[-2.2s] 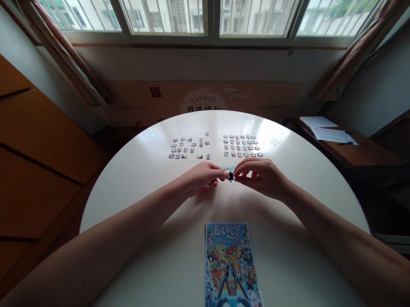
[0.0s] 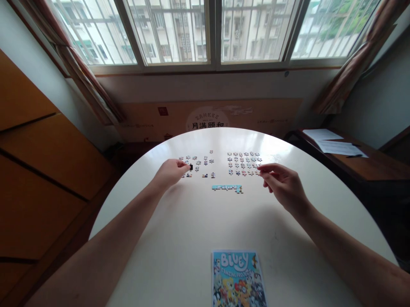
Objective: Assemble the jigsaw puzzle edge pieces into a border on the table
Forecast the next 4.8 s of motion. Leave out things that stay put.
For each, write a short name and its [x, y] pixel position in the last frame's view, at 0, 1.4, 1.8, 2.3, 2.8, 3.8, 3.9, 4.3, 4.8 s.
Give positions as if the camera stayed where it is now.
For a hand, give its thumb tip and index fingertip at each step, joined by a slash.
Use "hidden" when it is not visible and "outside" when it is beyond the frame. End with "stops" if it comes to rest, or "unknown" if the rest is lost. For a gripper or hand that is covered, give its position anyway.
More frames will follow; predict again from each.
black jigsaw piece: [191, 167] [196, 178] stops
left hand: [190, 167]/[188, 172] [167, 155]/[171, 156] [161, 160]/[165, 156] [157, 162]/[160, 157] [159, 162]/[165, 157] [174, 169]/[176, 169] [173, 169]/[176, 169] [173, 169]/[176, 169] [170, 167]/[174, 166]
right hand: [260, 173]/[257, 171] [259, 175]/[256, 172] [263, 177]/[259, 171] [266, 180]/[260, 174] [266, 180]/[261, 175] [266, 181]/[262, 178] stops

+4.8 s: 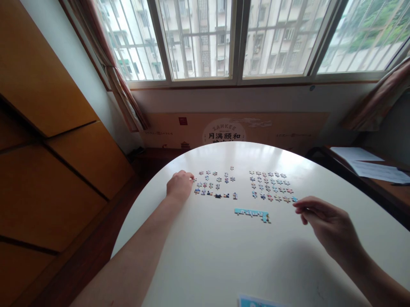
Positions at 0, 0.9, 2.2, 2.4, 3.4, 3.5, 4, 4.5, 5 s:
light blue multicolored jigsaw piece: [194, 179] [204, 173] [272, 222] [272, 221] [273, 224] [271, 223] [270, 223] [270, 222] [271, 226]
left hand: [192, 180]/[195, 178] [206, 175]/[204, 176] [272, 221]/[271, 228] [271, 219]/[271, 226] [261, 226]/[268, 217] [260, 227]/[268, 217] [261, 228]/[270, 218] [266, 227]/[273, 222] [264, 226]/[272, 221]
right hand: [300, 211]/[295, 209] [296, 212]/[287, 209] [276, 223]/[274, 226] [278, 226]/[275, 222] [280, 227]/[277, 228] [278, 227]/[274, 228] [275, 226]/[270, 227] [273, 225]/[269, 226] [283, 220]/[278, 219]

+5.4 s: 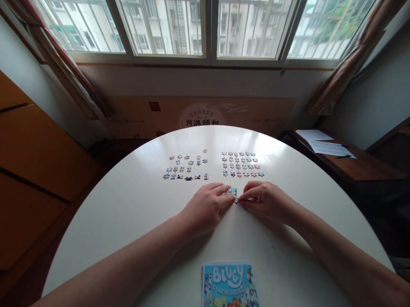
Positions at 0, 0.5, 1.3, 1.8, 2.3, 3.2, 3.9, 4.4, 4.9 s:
left hand: [229, 203]/[237, 200] [221, 197]/[233, 194] [226, 204]/[238, 202] [216, 196]/[231, 198] [216, 197]/[235, 200] [215, 197]/[229, 205] [212, 196]/[230, 202] [211, 194]/[232, 198] [216, 196]/[234, 199]
right hand: [242, 202]/[238, 205] [244, 203]/[238, 204] [246, 187]/[242, 189] [249, 184]/[245, 185] [247, 190]/[243, 191] [248, 188]/[244, 188] [247, 188]/[242, 189] [247, 187]/[243, 189] [240, 195]/[237, 196]

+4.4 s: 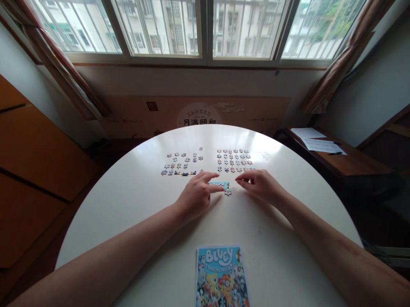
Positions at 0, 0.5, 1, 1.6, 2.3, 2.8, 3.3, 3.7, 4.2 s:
left hand: [206, 188]/[225, 191] [210, 190]/[227, 193] [211, 190]/[228, 193] [213, 190]/[228, 193] [213, 195]/[222, 201] [210, 205]/[219, 208] [210, 213]/[214, 214] [209, 208]/[212, 213] [171, 170]/[178, 175]
right hand: [239, 182]/[235, 183] [232, 189]/[230, 189] [232, 190]/[230, 191] [232, 190]/[231, 189] [237, 176]/[238, 183] [238, 177]/[238, 185] [240, 178]/[239, 186] [241, 174]/[240, 182] [241, 175]/[240, 182]

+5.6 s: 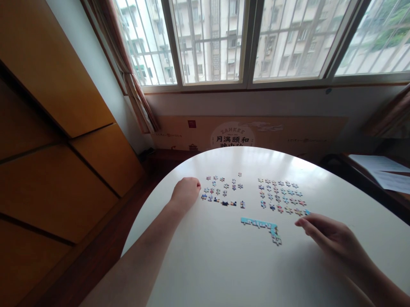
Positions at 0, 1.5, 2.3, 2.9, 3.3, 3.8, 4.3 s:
blue and white patterned jigsaw piece: [225, 194] [228, 190] [242, 192] [277, 233] [281, 237] [282, 240] [284, 240]
left hand: [198, 187]/[200, 191] [226, 191]/[226, 192] [240, 196]/[241, 195] [276, 234]/[276, 230] [279, 238]/[278, 233] [280, 239]/[280, 233] [280, 239]/[280, 235]
right hand: [300, 221]/[297, 227] [305, 215]/[299, 220] [303, 219]/[298, 225] [291, 239]/[286, 237] [287, 245]/[283, 239] [287, 246]/[285, 242] [289, 246]/[285, 244]

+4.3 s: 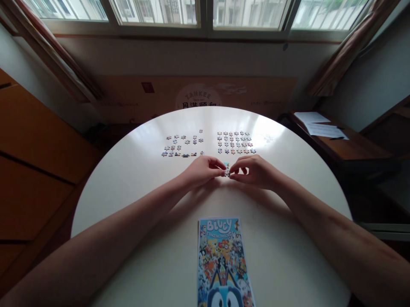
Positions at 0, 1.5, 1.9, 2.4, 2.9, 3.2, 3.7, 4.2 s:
left hand: [225, 173]/[227, 171] [220, 177]/[230, 180] [221, 175]/[229, 179] [210, 168]/[223, 169] [214, 172]/[227, 178] [213, 173]/[226, 178] [213, 172]/[225, 176] [216, 172]/[227, 180]

